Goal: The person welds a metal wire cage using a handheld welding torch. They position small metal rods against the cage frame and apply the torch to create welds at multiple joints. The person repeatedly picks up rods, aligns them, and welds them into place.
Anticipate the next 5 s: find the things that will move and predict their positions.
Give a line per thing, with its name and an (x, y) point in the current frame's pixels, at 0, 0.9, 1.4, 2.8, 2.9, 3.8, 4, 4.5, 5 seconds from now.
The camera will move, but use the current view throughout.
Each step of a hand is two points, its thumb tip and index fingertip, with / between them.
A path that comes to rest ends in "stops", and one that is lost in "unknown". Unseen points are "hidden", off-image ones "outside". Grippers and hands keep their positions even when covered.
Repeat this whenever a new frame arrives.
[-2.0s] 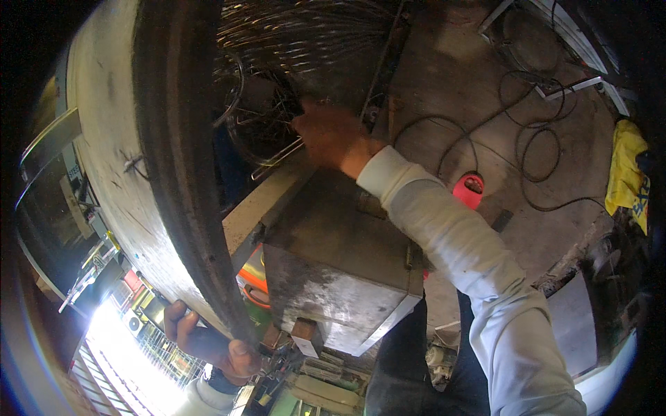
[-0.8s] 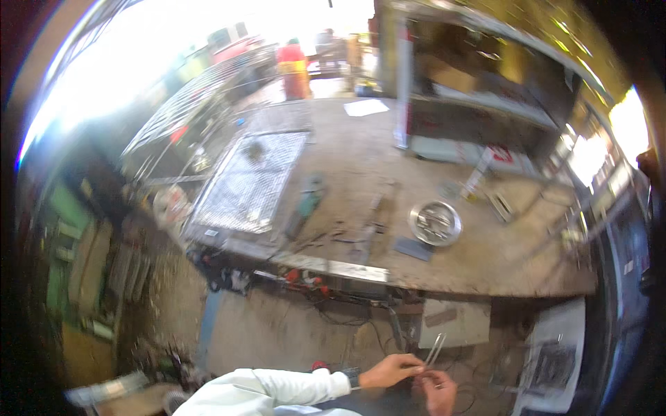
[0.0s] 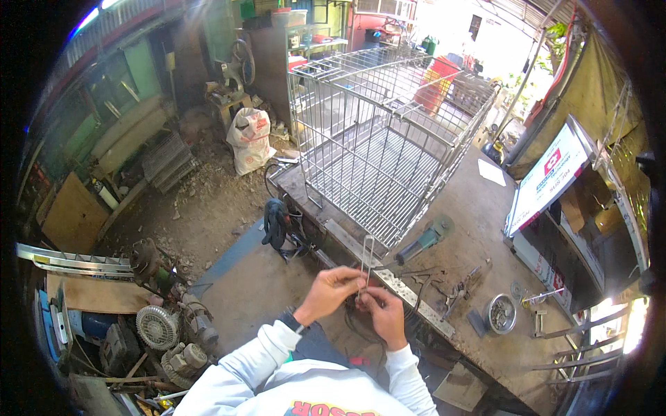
U-shaped bent metal rod: (365, 267) (383, 330) (368, 253) (354, 127) (354, 128) (355, 129) (355, 129) (348, 123) (346, 120)
left hand: (362, 283)/(365, 276) (291, 166)/(297, 170) (319, 162)/(327, 156) (344, 118)/(346, 114) stops
right hand: (366, 296)/(364, 292) (351, 336)/(353, 336) (341, 263)/(343, 261) (342, 153)/(347, 151) (343, 153)/(347, 151) (345, 153)/(349, 155) (346, 154)/(351, 157) (351, 164)/(354, 167) (371, 199)/(375, 200)

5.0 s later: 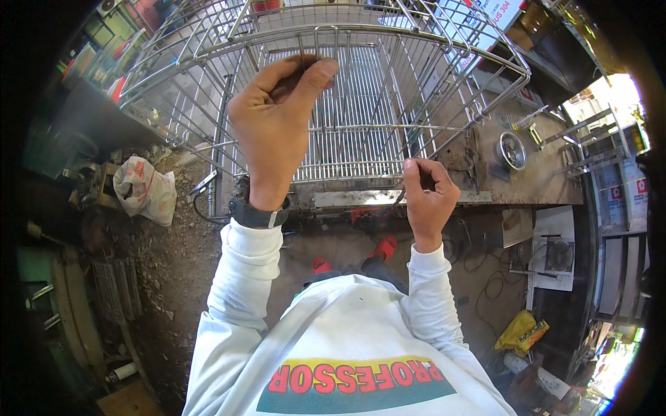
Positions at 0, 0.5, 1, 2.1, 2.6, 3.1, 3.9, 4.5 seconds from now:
U-shaped bent metal rod: (328, 75) (321, 73) (321, 72) (311, 75) (299, 76) (261, 88) (316, 85) (269, 120)
left hand: (328, 72)/(319, 62) (323, 68)/(314, 57) (322, 67)/(313, 55) (309, 64)/(299, 56) (293, 63)/(286, 56) (252, 81)/(243, 74) (304, 93)/(303, 80) (262, 116)/(258, 112)
right hand: (408, 165)/(411, 162) (402, 180)/(405, 179) (401, 181)/(403, 181) (396, 215)/(398, 211) (407, 170)/(414, 165) (402, 169)/(409, 176) (392, 220)/(396, 221) (270, 244)/(267, 252)

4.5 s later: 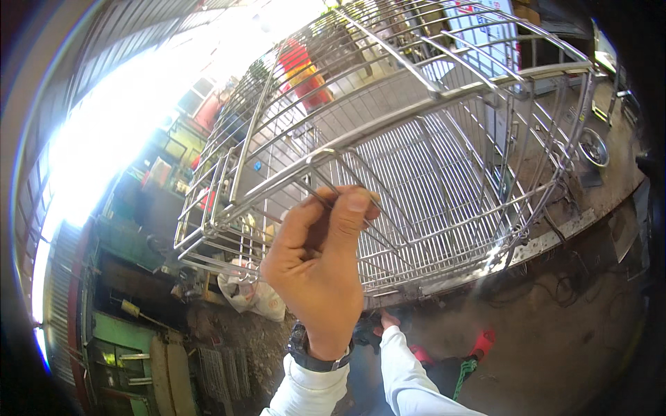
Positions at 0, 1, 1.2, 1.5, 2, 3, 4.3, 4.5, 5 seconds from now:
U-shaped bent metal rod: (364, 198) (413, 169) (413, 169) (420, 157) (437, 160) (339, 313) (355, 324) stops
red and black welding torch: hidden (441, 322) (457, 321) (452, 327) (488, 335) (633, 269) (521, 317) stops
left hand: (354, 194)/(347, 188) (401, 152)/(380, 144) (414, 164)/(386, 149) (424, 158)/(401, 145) (426, 165)/(421, 146) (320, 294)/(328, 271) (352, 325)/(355, 325) stops
right hand: (383, 309)/(379, 317) (420, 330)/(426, 318) (433, 330)/(438, 317) (425, 344)/(429, 324) (463, 356)/(467, 333) (630, 283)/(628, 270) (533, 320)/(561, 275) (527, 322)/(556, 277) unknown

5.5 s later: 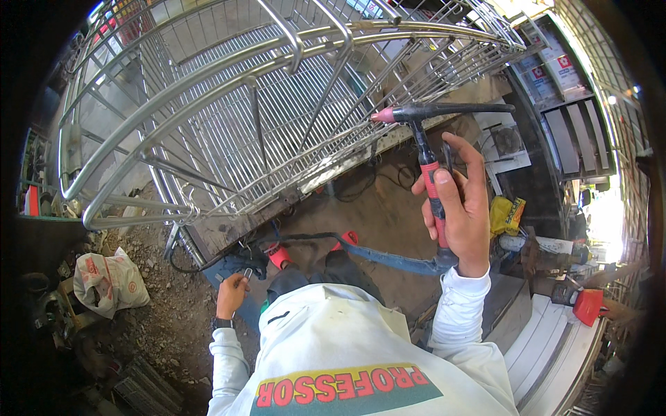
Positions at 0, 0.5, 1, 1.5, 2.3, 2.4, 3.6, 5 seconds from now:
U-shaped bent metal rod: (246, 277) (247, 278) (246, 282) (250, 281) (253, 292) (253, 292) (254, 289) (252, 286)
red and black welding torch: (430, 172) (423, 172) (427, 170) (428, 170) (446, 179) (448, 179) (440, 178) (435, 167)
left hand: (244, 280)/(245, 279) (244, 282)/(243, 279) (244, 285)/(245, 286) (248, 284)/(248, 286) (252, 295)/(252, 294) (252, 295)/(252, 294) (253, 291)/(253, 291) (250, 290)/(249, 289)
right hand: (441, 171)/(443, 140) (431, 174)/(441, 137) (440, 166)/(445, 134) (441, 167)/(442, 136) (457, 179)/(464, 141) (458, 179)/(465, 141) (449, 179)/(454, 136) (443, 166)/(440, 132)

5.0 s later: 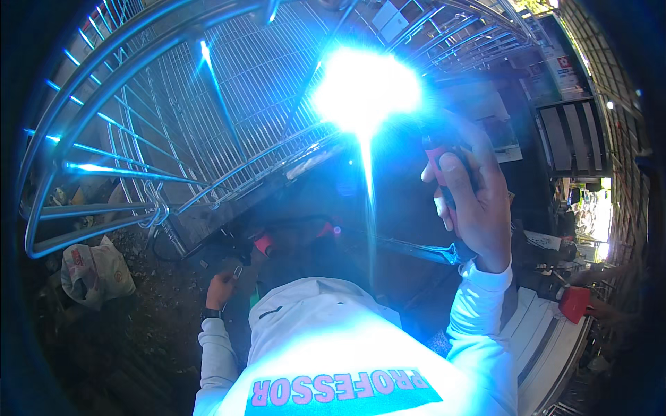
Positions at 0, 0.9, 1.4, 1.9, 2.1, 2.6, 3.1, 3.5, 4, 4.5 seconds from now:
U-shaped bent metal rod: (236, 274) (236, 278) (239, 270) (235, 299) (233, 273) (240, 266) (229, 53) (221, 24) (235, 25) (246, 34)
red and black welding torch: (436, 154) (423, 162) (393, 162) (420, 205) (399, 205) (388, 186) (368, 175) (372, 177) (366, 182) (365, 181)
left hand: (234, 277)/(234, 276) (236, 279)/(236, 281) (237, 274)/(237, 274) (236, 285)/(234, 282) (233, 268)/(230, 265) (249, 269)/(245, 265) (231, 84)/(216, 69) (233, 48)/(210, 39) (242, 43)/(215, 34) (243, 50)/(229, 40)
right hand: (445, 154)/(442, 117) (436, 158)/(438, 121) (406, 161)/(410, 131) (427, 203)/(415, 200) (407, 202)/(395, 204) (393, 182)/(383, 185) (370, 173)/(363, 175) (375, 176)/(369, 179) (368, 180)/(361, 181) (367, 180)/(361, 181)

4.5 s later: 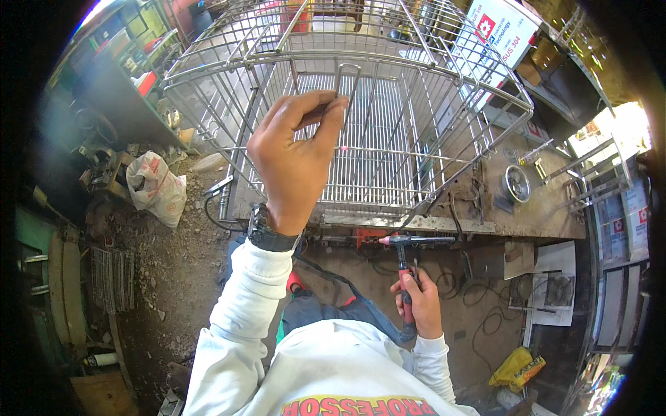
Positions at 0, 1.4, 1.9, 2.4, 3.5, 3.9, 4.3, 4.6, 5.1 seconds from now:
U-shaped bent metal rod: (344, 98) (371, 102) (375, 104) (372, 102) (358, 97) (358, 98) (367, 104) (364, 102) (355, 99)
red and black welding torch: (404, 276) (416, 101) (422, 99) (424, 102) (469, 253) (468, 260) (468, 257) (465, 255) (463, 260)
left hand: (339, 108)/(332, 96) (358, 124)/(354, 115) (370, 127)/(356, 95) (367, 111)/(362, 100) (360, 100)/(355, 94) (360, 100)/(355, 95) (368, 103)/(359, 99) (367, 104)/(359, 98) (357, 105)/(355, 95)
right hand: (406, 275)/(402, 275) (376, 101)/(406, 98) (386, 92)/(413, 93) (385, 96)/(417, 102) (443, 252)/(457, 249) (443, 259)/(458, 254) (445, 257)/(458, 253) (444, 257)/(455, 252) (441, 261)/(452, 257)

